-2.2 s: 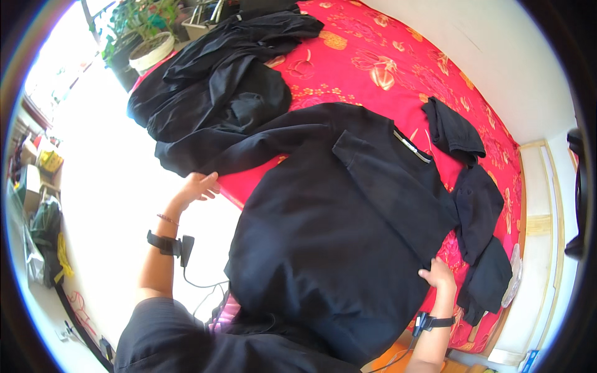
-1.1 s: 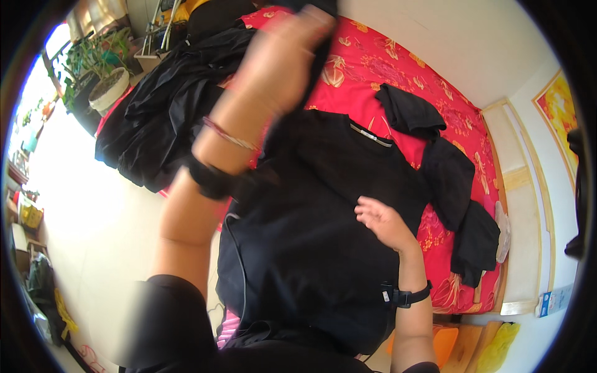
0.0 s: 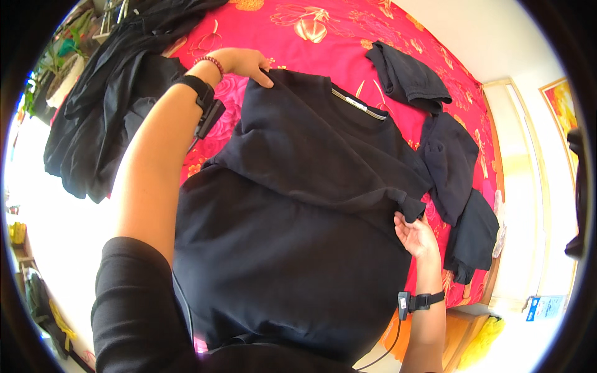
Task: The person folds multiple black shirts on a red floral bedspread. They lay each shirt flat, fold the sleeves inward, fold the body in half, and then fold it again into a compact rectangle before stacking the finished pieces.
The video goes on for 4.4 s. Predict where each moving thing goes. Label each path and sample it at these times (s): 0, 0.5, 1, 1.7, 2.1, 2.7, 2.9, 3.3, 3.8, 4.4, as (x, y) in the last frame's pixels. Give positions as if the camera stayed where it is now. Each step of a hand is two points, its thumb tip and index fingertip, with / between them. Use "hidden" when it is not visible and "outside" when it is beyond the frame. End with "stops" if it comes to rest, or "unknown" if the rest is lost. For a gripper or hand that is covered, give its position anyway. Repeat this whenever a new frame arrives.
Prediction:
left hand: (269, 86)/(262, 74) (247, 66)/(239, 62) (193, 142)/(192, 138) (215, 162)/(219, 150) (269, 166)/(279, 126) (269, 175)/(270, 122) (283, 161)/(278, 119) (265, 120)/(246, 103) (230, 148)/(229, 133) (226, 133)/(230, 124)
right hand: (409, 222)/(409, 207) (418, 206)/(410, 198) (406, 213)/(404, 200) (377, 179)/(377, 181) (314, 133)/(315, 132) (423, 192)/(425, 192) (448, 279)/(450, 281) (397, 325)/(395, 324) (408, 291)/(408, 288) (404, 209)/(415, 203)

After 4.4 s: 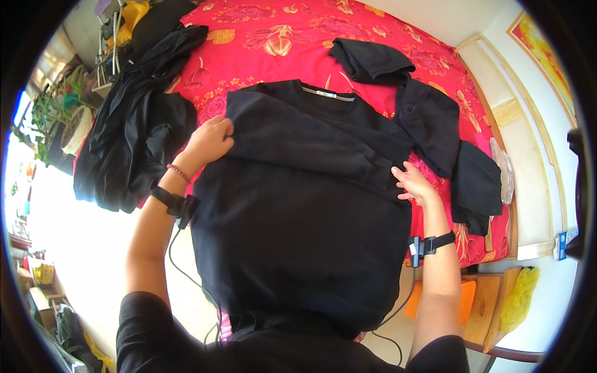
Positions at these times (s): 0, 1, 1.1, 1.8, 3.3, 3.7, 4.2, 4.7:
left hand: (227, 138)/(229, 131) (272, 140)/(278, 125) (272, 141)/(277, 121) (300, 163)/(293, 126) (295, 183)/(306, 162) (292, 177)/(302, 159) (291, 181)/(306, 162) (292, 184)/(307, 164)
right hand: (391, 169)/(404, 164) (356, 159)/(350, 148) (348, 160)/(343, 144) (313, 172)/(312, 137) (311, 143)/(310, 141) (309, 143)/(311, 143) (318, 150)/(317, 152) (310, 154)/(311, 151)

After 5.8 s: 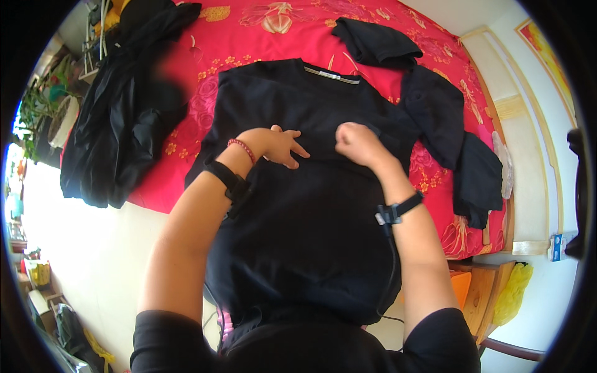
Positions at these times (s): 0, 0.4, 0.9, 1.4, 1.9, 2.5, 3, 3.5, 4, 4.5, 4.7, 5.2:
black long-sleeved sweatshirt: (308, 173) (308, 173) (308, 173) (308, 173) (304, 196) (324, 228) (314, 139) (308, 153) (313, 147) stops
left hand: (292, 165)/(304, 154) (301, 136)/(303, 134) (302, 136)/(301, 135) (184, 160)/(182, 153) (190, 270)/(192, 252) (66, 203)/(93, 148) (210, 54)/(219, 58) (183, 124)/(182, 125) (181, 143)/(183, 152) (255, 128)/(253, 122) (315, 155)/(310, 147) (249, 144)/(228, 127)
right hand: (341, 146)/(343, 143) (441, 221)/(443, 220) (428, 271)/(429, 271) (408, 291)/(415, 274) (389, 301)/(415, 265) (481, 294)/(479, 261) (445, 132)/(435, 138) (422, 200)/(421, 199) (424, 204)/(423, 208) (407, 174)/(410, 160) (331, 126)/(336, 110) (360, 168)/(380, 153)

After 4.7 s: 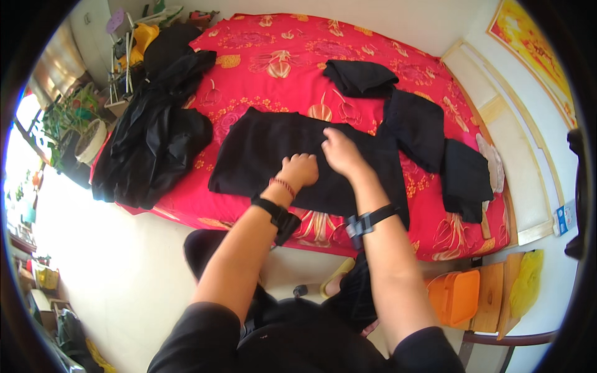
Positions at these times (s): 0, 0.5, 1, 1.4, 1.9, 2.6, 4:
black long-sleeved sweatshirt: (315, 160) (315, 160) (315, 160) (281, 161) (279, 163) (282, 165) (310, 165)
left hand: (313, 169)/(310, 164) (262, 164)/(244, 152) (288, 137)/(276, 126) (242, 138)/(231, 139) (244, 142)/(241, 142) (246, 141)/(244, 140) (241, 134)/(237, 135)
right hand: (322, 143)/(327, 132) (353, 181)/(370, 168) (315, 158)/(325, 137) (245, 132)/(242, 127) (241, 135)/(239, 133) (240, 133)/(240, 133) (429, 140)/(430, 143)

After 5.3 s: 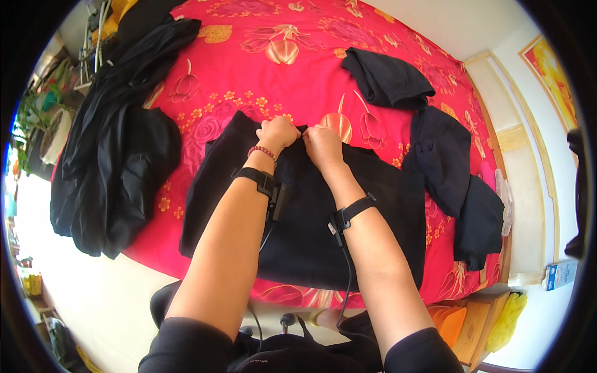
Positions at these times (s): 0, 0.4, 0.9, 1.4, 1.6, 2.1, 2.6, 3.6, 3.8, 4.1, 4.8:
black long-sleeved sweatshirt: (306, 205) (318, 202) (330, 207) (324, 198) (315, 194) (310, 198) (286, 191) (266, 194) (263, 177) (265, 176) (270, 188)
left hand: (295, 135)/(292, 133) (288, 133)/(286, 133) (315, 133)/(305, 123) (342, 127)/(339, 134) (360, 156)/(352, 162) (367, 252)/(369, 241) (342, 284)/(349, 280) (211, 193)/(200, 173) (183, 171)/(202, 184) (203, 192)/(206, 188) (221, 204)/(227, 189)
right hand: (305, 136)/(307, 137) (301, 133)/(302, 133) (466, 249)/(465, 255) (408, 266)/(409, 259) (415, 262)/(415, 256) (403, 239)/(401, 233) (303, 258)/(315, 219) (299, 178)/(297, 167) (185, 221)/(192, 203) (224, 265)/(223, 213) (326, 268)/(321, 244)

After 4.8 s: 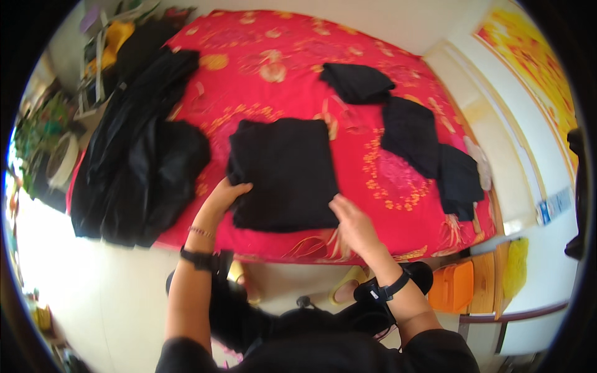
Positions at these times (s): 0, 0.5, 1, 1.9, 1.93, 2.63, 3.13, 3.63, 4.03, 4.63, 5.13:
black long-sleeved sweatshirt: (283, 173) (285, 171) (291, 181) (451, 112) (451, 111) (420, 130) stops
folded dark blue-black garment: (460, 174) (460, 174) (460, 174) (460, 174) (460, 174) (460, 174) (460, 174) (460, 174) (467, 173) (478, 170) (473, 151)
left hand: (250, 183)/(250, 176) (243, 189)/(248, 174) (246, 196)/(247, 181) (427, 83)/(427, 82) (429, 84)/(429, 82) (393, 127)/(387, 113) (347, 143)/(346, 141) (340, 211)/(327, 177) unknown
right hand: (339, 224)/(331, 204) (319, 190)/(324, 186) (327, 205)/(338, 198) (476, 121)/(470, 120) (476, 120)/(471, 118) (431, 157)/(437, 154) (432, 200)/(436, 192) (440, 205)/(448, 185) (467, 187)/(464, 188) (491, 178)/(494, 176) (499, 139)/(501, 135)

